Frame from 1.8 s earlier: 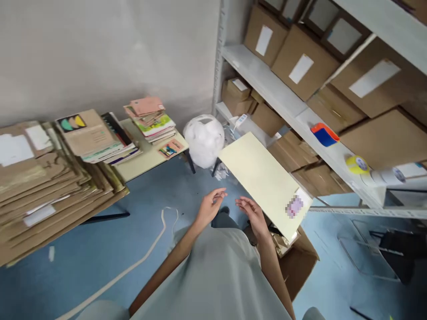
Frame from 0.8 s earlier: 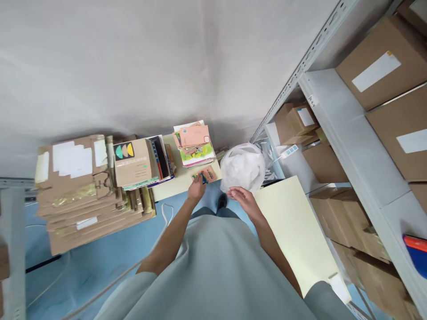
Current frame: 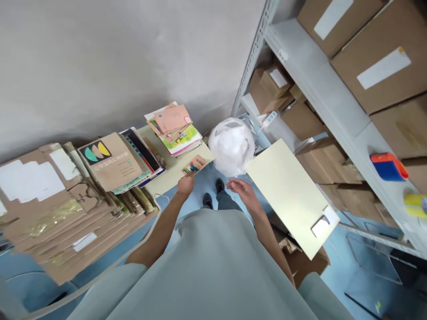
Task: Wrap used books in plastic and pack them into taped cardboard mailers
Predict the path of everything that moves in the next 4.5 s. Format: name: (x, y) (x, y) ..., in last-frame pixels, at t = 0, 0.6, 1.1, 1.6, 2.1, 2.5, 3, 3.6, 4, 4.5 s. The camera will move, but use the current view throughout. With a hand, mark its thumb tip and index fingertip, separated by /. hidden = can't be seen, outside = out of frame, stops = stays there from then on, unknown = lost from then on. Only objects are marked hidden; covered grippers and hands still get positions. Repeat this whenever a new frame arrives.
small pink picture book: (195, 165) (246, 186) (300, 201) (321, 208) (326, 201) (327, 201) (329, 208) (325, 205) (325, 203) (326, 207)
left hand: (192, 178)/(195, 175) (240, 195)/(243, 192) (292, 215)/(298, 212) (315, 203)/(303, 195) (331, 203)/(317, 196) (325, 212)/(324, 207) (328, 205)/(315, 201) (328, 205)/(316, 198) (321, 211)/(324, 207) (323, 201)/(314, 192)
right hand: (231, 182)/(227, 181) (256, 207)/(253, 204) (305, 212)/(293, 206) (342, 222)/(323, 212) (339, 211)/(324, 202) (332, 207)/(321, 200) (346, 216)/(332, 208) (338, 211)/(327, 207) (327, 206)/(317, 203) (346, 217)/(327, 208)

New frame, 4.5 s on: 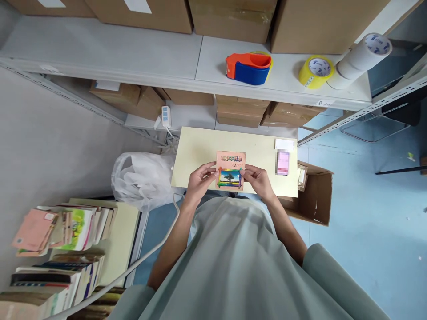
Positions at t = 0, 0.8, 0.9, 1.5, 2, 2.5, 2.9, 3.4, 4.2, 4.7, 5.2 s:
small pink picture book: (230, 171) (229, 171) (229, 171) (227, 169) (226, 168) (238, 163) (235, 164) (213, 170) (196, 145) stops
left hand: (219, 171)/(216, 164) (213, 176)/(210, 179) (213, 176)/(210, 181) (214, 176)/(213, 176) (215, 170)/(214, 175) (236, 173)/(239, 175) (234, 172)/(235, 168) (200, 167)/(201, 166) (144, 171)/(140, 164) (125, 180)/(133, 177) (106, 171)/(107, 168)
right hand: (241, 170)/(236, 168) (239, 174)/(240, 174) (239, 174)/(240, 172) (236, 172)/(235, 174) (240, 167)/(237, 177) (238, 164)/(237, 162) (232, 166)/(231, 168) (211, 167)/(217, 169) (179, 164)/(189, 163) (159, 169)/(171, 168) (126, 173)/(137, 167)

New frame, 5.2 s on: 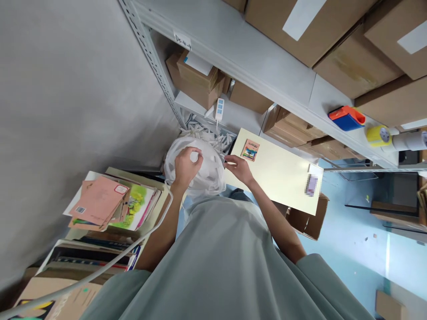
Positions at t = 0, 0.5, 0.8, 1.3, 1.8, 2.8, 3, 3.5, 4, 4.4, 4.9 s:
translucent plastic wrapping sheet: (195, 157) (237, 155) (260, 161) (290, 171) (292, 176) (275, 174) (272, 175) stops
left hand: (199, 155)/(201, 153) (226, 161)/(225, 147) (234, 157)/(237, 157) (263, 176)/(267, 157) (272, 166)/(271, 166) (277, 180)/(271, 168) (274, 181)/(267, 169) (269, 175)/(260, 162) (272, 173)/(265, 162) (269, 173)/(264, 162) (263, 163)/(261, 156)
right hand: (222, 163)/(223, 159) (246, 154)/(246, 158) (281, 159)/(280, 164) (319, 169)/(313, 175) (314, 182)/(309, 188) (284, 184)/(285, 176) (274, 177)/(277, 169) (285, 183)/(289, 175) (280, 178)/(281, 171) stops

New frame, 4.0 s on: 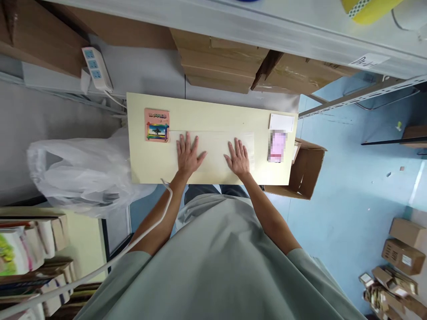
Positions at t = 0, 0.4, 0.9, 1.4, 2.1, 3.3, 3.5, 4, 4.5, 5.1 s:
small pink picture book: (157, 125) (157, 125) (157, 125) (158, 128) (226, 147) (227, 153) stops
translucent plastic wrapping sheet: (212, 153) (212, 153) (211, 152) (213, 153) (210, 145) (209, 149) (210, 148) (205, 148) stops
left hand: (208, 152)/(198, 137) (204, 153)/(196, 137) (188, 142)/(184, 132) (156, 133)/(148, 134) (218, 148)/(214, 150) (219, 155)/(217, 156) (219, 154)/(216, 156) (219, 157)/(216, 155) (221, 159)/(217, 158) (236, 159)/(223, 154)
right hand: (224, 156)/(228, 142) (226, 158)/(232, 145) (225, 158)/(229, 144) (221, 158)/(225, 145) (243, 155)/(232, 155) (251, 160)/(251, 161) (248, 160)/(247, 163) (224, 164)/(223, 166) (230, 159)/(224, 159) (230, 147)/(224, 148)

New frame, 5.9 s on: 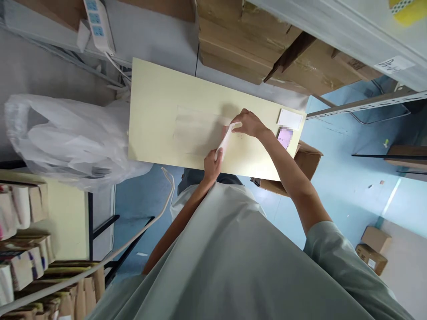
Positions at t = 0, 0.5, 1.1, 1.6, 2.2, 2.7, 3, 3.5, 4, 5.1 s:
small pink picture book: (225, 140) (212, 139) (213, 138) (222, 142) (222, 144) (206, 137) (203, 138) (204, 141) (190, 126) (155, 100)
translucent plastic wrapping sheet: (206, 133) (202, 135) (206, 134) (212, 139) (215, 139) (205, 134) (203, 135) (205, 139) (190, 124) (155, 99)
left hand: (221, 148)/(223, 154) (209, 148)/(212, 157) (205, 139)/(208, 127) (211, 150)/(213, 136) (214, 152)/(218, 139) (199, 150)/(193, 130) (190, 153)/(188, 140) (197, 155)/(198, 145) (179, 140)/(183, 130) (165, 160)/(169, 159)
right hand: (229, 131)/(231, 126) (216, 119)/(216, 121) (219, 119)/(218, 123) (231, 143)/(232, 139) (227, 147)/(228, 145) (200, 147)/(199, 145) (198, 148)/(198, 148) (220, 155)/(217, 147) (203, 141)/(201, 137) (199, 161)/(195, 162)

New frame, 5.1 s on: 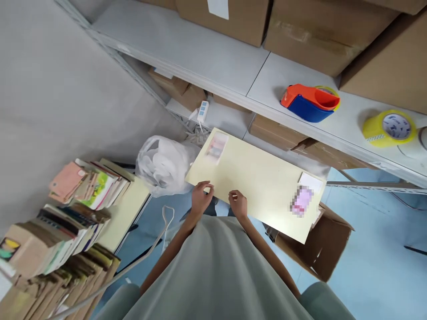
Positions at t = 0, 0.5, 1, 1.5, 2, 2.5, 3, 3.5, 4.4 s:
flattened cardboard mailer with white labels: (7, 293) (7, 293) (7, 293) (7, 293) (7, 293) (11, 292) outside (105, 229) (237, 199)
left hand: (210, 188)/(212, 188) (206, 196)/(211, 195) (113, 241)/(115, 233) (44, 310)/(16, 309) (55, 302)/(37, 291) outside/(19, 306) outside outside/(38, 256) (213, 200)/(214, 184)
right hand: (231, 195)/(228, 195) (229, 210)/(227, 211) (160, 245)/(166, 242) (100, 292)/(113, 282) (94, 301)/(107, 291) (82, 311)/(95, 300) (69, 302)/(85, 290) (130, 260)/(154, 233) (271, 224)/(272, 216)

